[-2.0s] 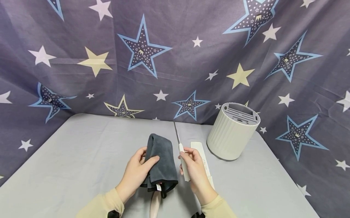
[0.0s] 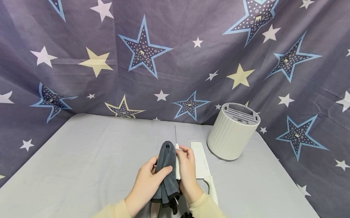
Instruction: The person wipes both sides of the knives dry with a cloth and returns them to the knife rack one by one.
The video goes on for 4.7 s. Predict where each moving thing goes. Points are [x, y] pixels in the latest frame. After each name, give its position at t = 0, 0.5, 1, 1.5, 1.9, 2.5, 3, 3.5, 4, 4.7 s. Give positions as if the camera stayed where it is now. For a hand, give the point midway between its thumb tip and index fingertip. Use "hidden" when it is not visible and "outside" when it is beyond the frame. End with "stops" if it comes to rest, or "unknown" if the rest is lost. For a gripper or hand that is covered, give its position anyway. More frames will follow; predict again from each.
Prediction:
dark gray cloth: [167, 174] [170, 180] [170, 173] [167, 167] [164, 162] [167, 168] [171, 175] [174, 181] [173, 182] [169, 178]
small knife with white handle and steel blade: [177, 150] [179, 147] [179, 147] [176, 148] [173, 149] [176, 147] [180, 143] [181, 142] [185, 142] [184, 145]
left hand: [166, 160] [168, 162] [167, 158] [164, 152] [161, 148] [163, 153] [169, 158] [171, 164] [170, 167] [164, 162]
right hand: [173, 147] [175, 145] [175, 145] [172, 146] [169, 147] [172, 144] [175, 142] [178, 141] stops

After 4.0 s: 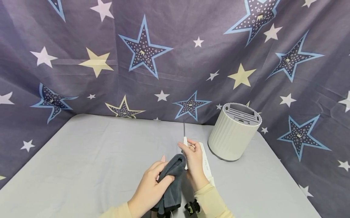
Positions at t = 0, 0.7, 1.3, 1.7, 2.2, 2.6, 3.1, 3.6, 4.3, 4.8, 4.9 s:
dark gray cloth: [173, 183] [170, 179] [169, 176] [169, 174] [168, 171] [168, 168] [169, 168] [166, 165] [171, 170] [176, 177] [177, 178]
small knife with white handle and steel blade: [185, 143] [185, 145] [184, 147] [183, 148] [183, 148] [180, 149] [178, 149] [176, 150] [180, 149] [185, 146] [185, 145]
left hand: [171, 167] [165, 163] [163, 161] [162, 159] [162, 157] [161, 154] [164, 154] [160, 150] [166, 154] [172, 160] [173, 161]
right hand: [179, 141] [180, 143] [179, 146] [176, 146] [176, 146] [173, 147] [171, 149] [169, 149] [172, 147] [178, 143] [179, 143]

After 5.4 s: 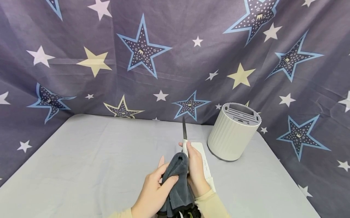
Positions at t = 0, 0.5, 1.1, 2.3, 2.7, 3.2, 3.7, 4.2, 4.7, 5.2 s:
dark gray cloth: [179, 183] [175, 178] [169, 168] [175, 181] [178, 185] [172, 180] [167, 181] [163, 181] stops
small knife with white handle and steel blade: [185, 145] [182, 147] [179, 149] [182, 146] [185, 145] [191, 133] [203, 126] [222, 117] [244, 109] [254, 105]
left hand: [173, 166] [169, 160] [163, 154] [171, 164] [174, 167] [165, 162] [159, 163] [154, 164] stops
right hand: [180, 142] [176, 146] [172, 149] [176, 145] [178, 141] [185, 133] [196, 126] [216, 118] [242, 110] [256, 107]

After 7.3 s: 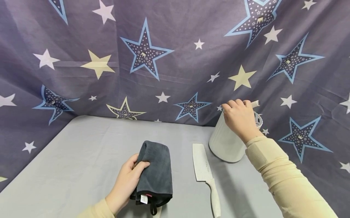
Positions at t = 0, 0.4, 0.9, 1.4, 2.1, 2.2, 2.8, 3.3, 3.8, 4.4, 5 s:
dark gray cloth: [155, 171] [149, 168] [144, 166] [143, 168] [143, 169] [143, 169] [145, 172] [144, 172] [143, 170] [144, 158] [147, 146]
small knife with white handle and steel blade: [253, 105] [241, 110] stops
small pink knife: [157, 213] [157, 213] [157, 213] [157, 213] [157, 213] [160, 188] [161, 187] [164, 184] [169, 176] [172, 173] [171, 171]
left hand: [146, 157] [140, 153] [135, 152] [135, 154] [134, 155] [134, 155] [136, 158] [135, 158] [137, 156] [136, 150] [142, 148]
right hand: [220, 108] [205, 117] [190, 137] [174, 156] [158, 185] [158, 188] [158, 192] [162, 187] [166, 179] [169, 175] [168, 173]

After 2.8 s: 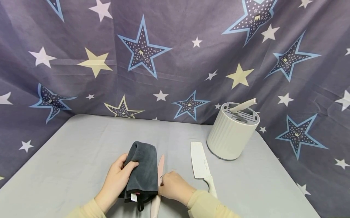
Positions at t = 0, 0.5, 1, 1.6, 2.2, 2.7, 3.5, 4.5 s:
dark gray cloth: [143, 170] [143, 170] [142, 168] [142, 156] [145, 144] [148, 151] [151, 152] [142, 152]
small pink knife: [159, 185] [162, 181] [167, 173] [170, 171] [169, 169] [172, 167] [176, 164] [172, 164]
left hand: [134, 156] [133, 156] [135, 154] [134, 148] [140, 146] [153, 158] [153, 159] [146, 159]
right hand: [157, 190] [160, 185] [164, 177] [167, 173] [166, 171] [165, 168] [168, 165] [170, 169]

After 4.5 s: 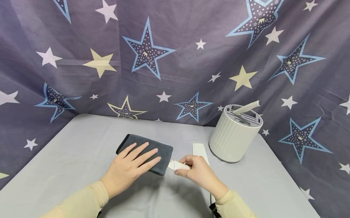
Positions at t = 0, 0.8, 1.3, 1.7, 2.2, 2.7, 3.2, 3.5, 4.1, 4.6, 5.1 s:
dark gray cloth: [145, 152] [137, 155] [137, 158] [137, 156] [143, 158] [146, 159] [143, 157] [137, 157] [137, 157] [145, 160] [144, 160]
left hand: [149, 159] [143, 158] [145, 163] [144, 159] [150, 162] [153, 163] [150, 163] [145, 161] [144, 161] [153, 165] [150, 164]

